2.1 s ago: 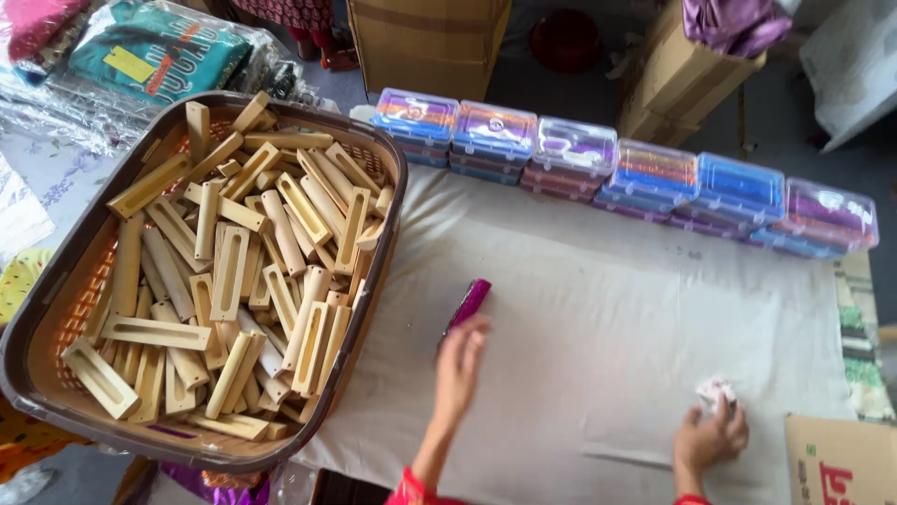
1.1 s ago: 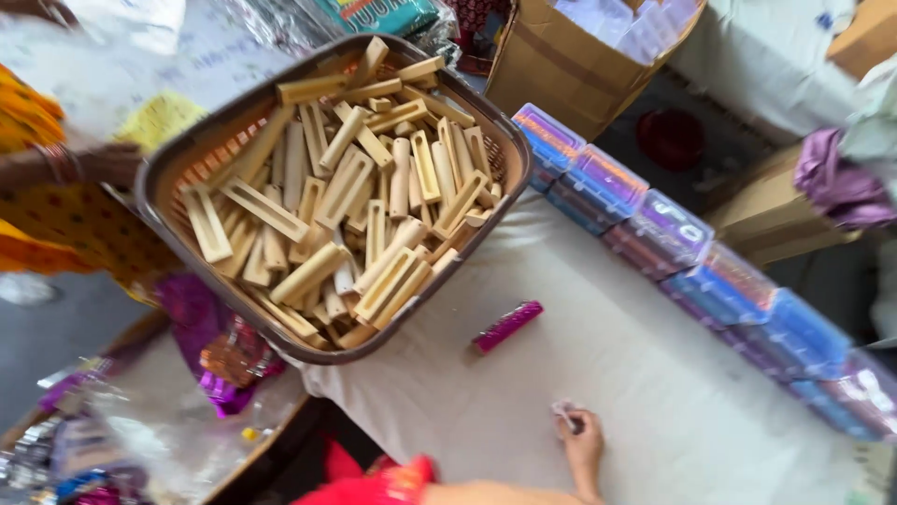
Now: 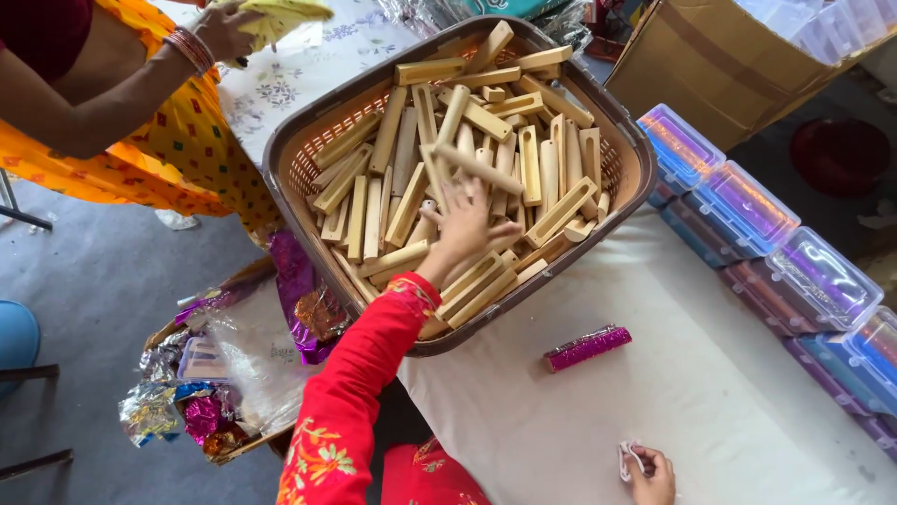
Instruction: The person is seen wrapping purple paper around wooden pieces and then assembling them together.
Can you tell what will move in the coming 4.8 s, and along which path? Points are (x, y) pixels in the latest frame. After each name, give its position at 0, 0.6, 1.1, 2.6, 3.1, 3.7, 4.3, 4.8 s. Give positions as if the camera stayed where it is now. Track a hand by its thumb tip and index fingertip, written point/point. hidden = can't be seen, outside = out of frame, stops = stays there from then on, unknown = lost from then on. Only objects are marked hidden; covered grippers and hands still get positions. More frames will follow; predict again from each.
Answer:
small white cloth: (629, 459) (634, 455) (634, 459) (622, 458) outside outside outside (590, 464)
slotted wooden piece: hidden hidden hidden (359, 163) (521, 312) (632, 494) (611, 472) (612, 468)
wooden piece with two holes: hidden hidden hidden hidden (534, 290) (642, 468) (611, 420) (611, 420)
left hand: (522, 227)/(475, 172) (349, 201)/(350, 176) (393, 213)/(355, 178) (356, 187)/(347, 155) (485, 330)/(501, 299) (626, 470)/(656, 459) (569, 452)/(587, 442) (572, 438)/(561, 453)
right hand: (626, 453)/(636, 447) (631, 450)/(642, 445) (632, 453)/(641, 447) (623, 452)/(632, 449) outside outside outside (590, 482)/(602, 466)

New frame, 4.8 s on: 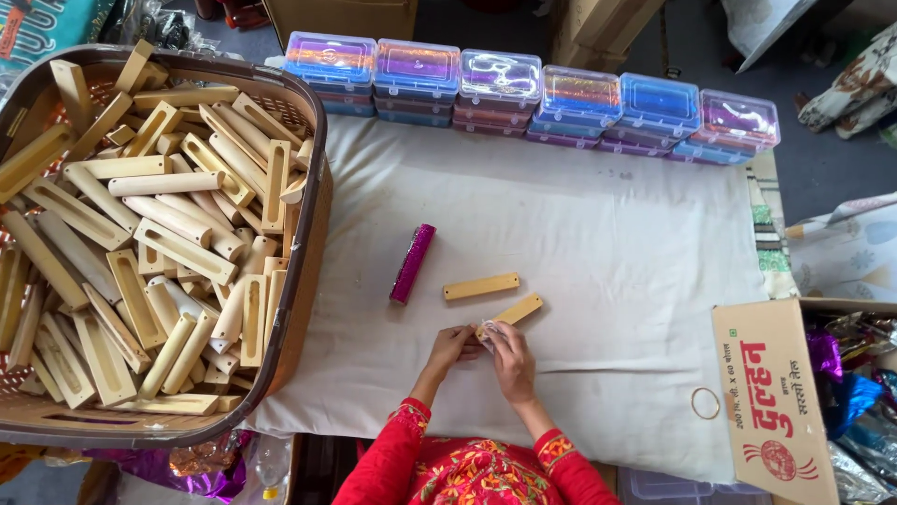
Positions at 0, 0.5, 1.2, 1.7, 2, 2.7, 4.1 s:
small white cloth: (488, 332) (479, 331) (525, 305) (503, 322) (518, 306) (485, 319) (558, 306)
slotted wooden piece: (513, 314) (512, 316) (503, 324) (501, 326) (494, 320) (510, 312) (510, 318)
left hand: (474, 324)/(478, 340) (470, 327)/(480, 336) (472, 322)/(480, 335) (464, 322)/(477, 333) (470, 327)/(478, 316) stops
right hand: (498, 343)/(494, 325) (498, 345)/(481, 325) (534, 315)/(522, 296) (506, 334)/(494, 316) (527, 318)/(526, 293) (495, 339)/(476, 323) (566, 312)/(566, 293)

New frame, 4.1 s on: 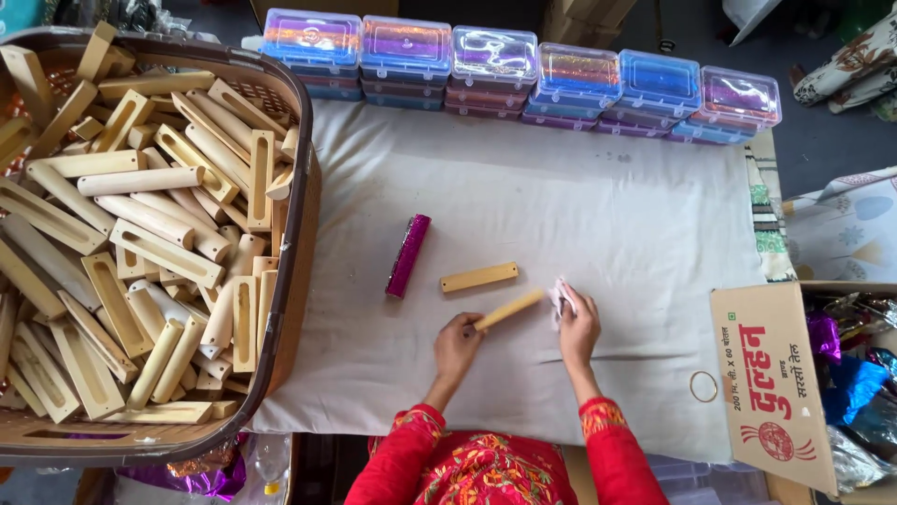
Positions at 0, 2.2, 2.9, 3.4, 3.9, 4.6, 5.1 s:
small white cloth: (559, 297) (568, 315) (560, 305) (534, 291) (533, 296) (502, 307) (504, 308)
left hand: (484, 329)/(479, 314) outside/(601, 494) (480, 324)/(477, 309) (487, 332)/(476, 296) stops
right hand: (568, 303)/(567, 284) (572, 316)/(576, 302) (559, 310)/(561, 296) (535, 301)/(530, 288) (528, 303)/(529, 293) (513, 317)/(504, 301) (515, 325)/(502, 303)

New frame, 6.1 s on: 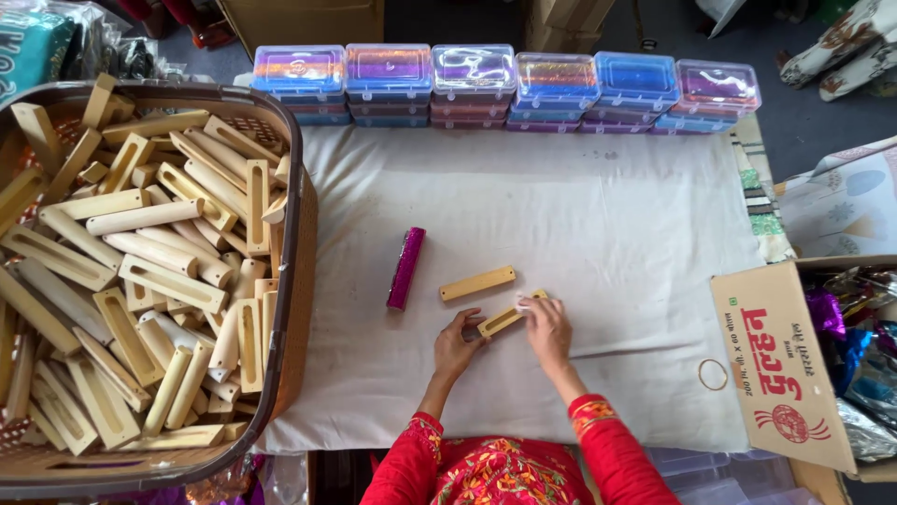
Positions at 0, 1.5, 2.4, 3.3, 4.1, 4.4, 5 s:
small white cloth: (526, 304) (536, 304) (516, 303) (527, 311) (560, 310) (556, 302) (540, 289)
left hand: (490, 339)/(478, 308) (477, 336)/(479, 324) (487, 340)/(483, 320) (485, 344)/(477, 333) (496, 336)/(485, 321) (484, 332)/(475, 314) (488, 332)/(482, 317)
right hand: (527, 312)/(519, 301) (539, 316)/(529, 296) (527, 319)/(521, 297) (536, 324)/(524, 305) (555, 327)/(563, 306) (558, 323)/(555, 302) (551, 309)/(540, 284)

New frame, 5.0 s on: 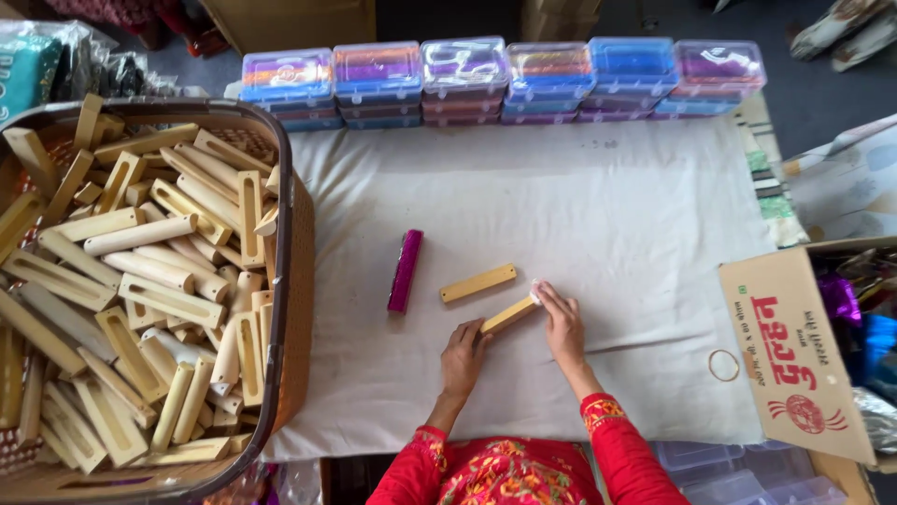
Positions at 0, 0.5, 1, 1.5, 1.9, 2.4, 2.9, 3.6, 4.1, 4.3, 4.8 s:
small white cloth: (538, 292) (501, 337) (489, 340) (481, 333) (520, 307) (504, 331) (506, 320) (516, 321) (509, 325) (527, 314) (537, 295)
slotted wooden piece: (509, 313) (523, 316) (520, 315) (519, 314) (515, 317) (524, 313) (527, 308) (520, 314) (516, 314) (510, 316) (508, 318)
right hand: (551, 311)/(538, 287) (523, 343)/(511, 325) (496, 345)/(493, 332) (508, 342)/(488, 321) (531, 326)/(520, 304) (510, 333)/(510, 323) (521, 331)/(510, 312) (524, 331)/(512, 317) (517, 333)/(504, 321) (531, 322)/(521, 308) (543, 312)/(527, 293)

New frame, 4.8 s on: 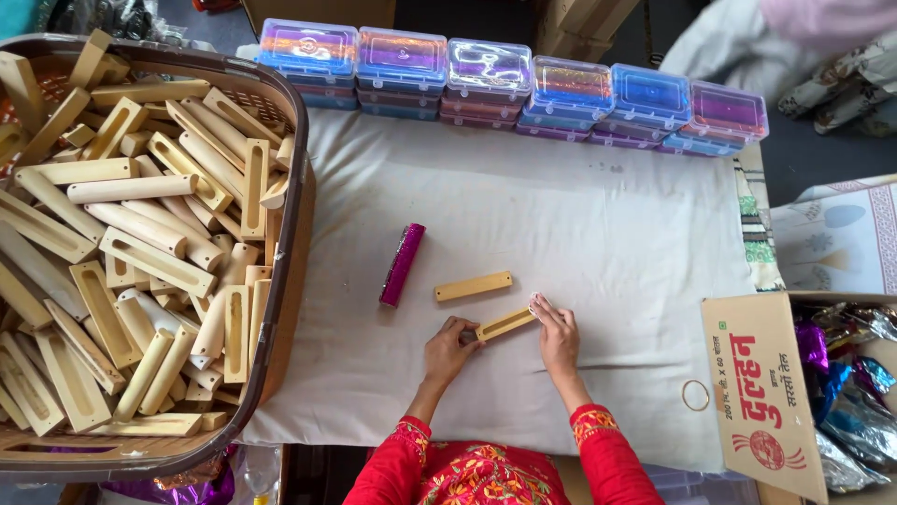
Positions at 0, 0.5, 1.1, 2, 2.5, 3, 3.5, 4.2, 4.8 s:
small white cloth: (538, 304) (536, 309) (536, 315) (515, 324) (489, 333) (501, 330) (538, 311) (513, 327) (488, 332)
right hand: (542, 323)/(529, 301) (535, 331)/(519, 309) (535, 330)/(527, 315) (526, 344)/(507, 316) (499, 350)/(485, 325) (498, 338)/(500, 317) (535, 326)/(523, 306) (517, 330)/(512, 322) (503, 340)/(493, 322)

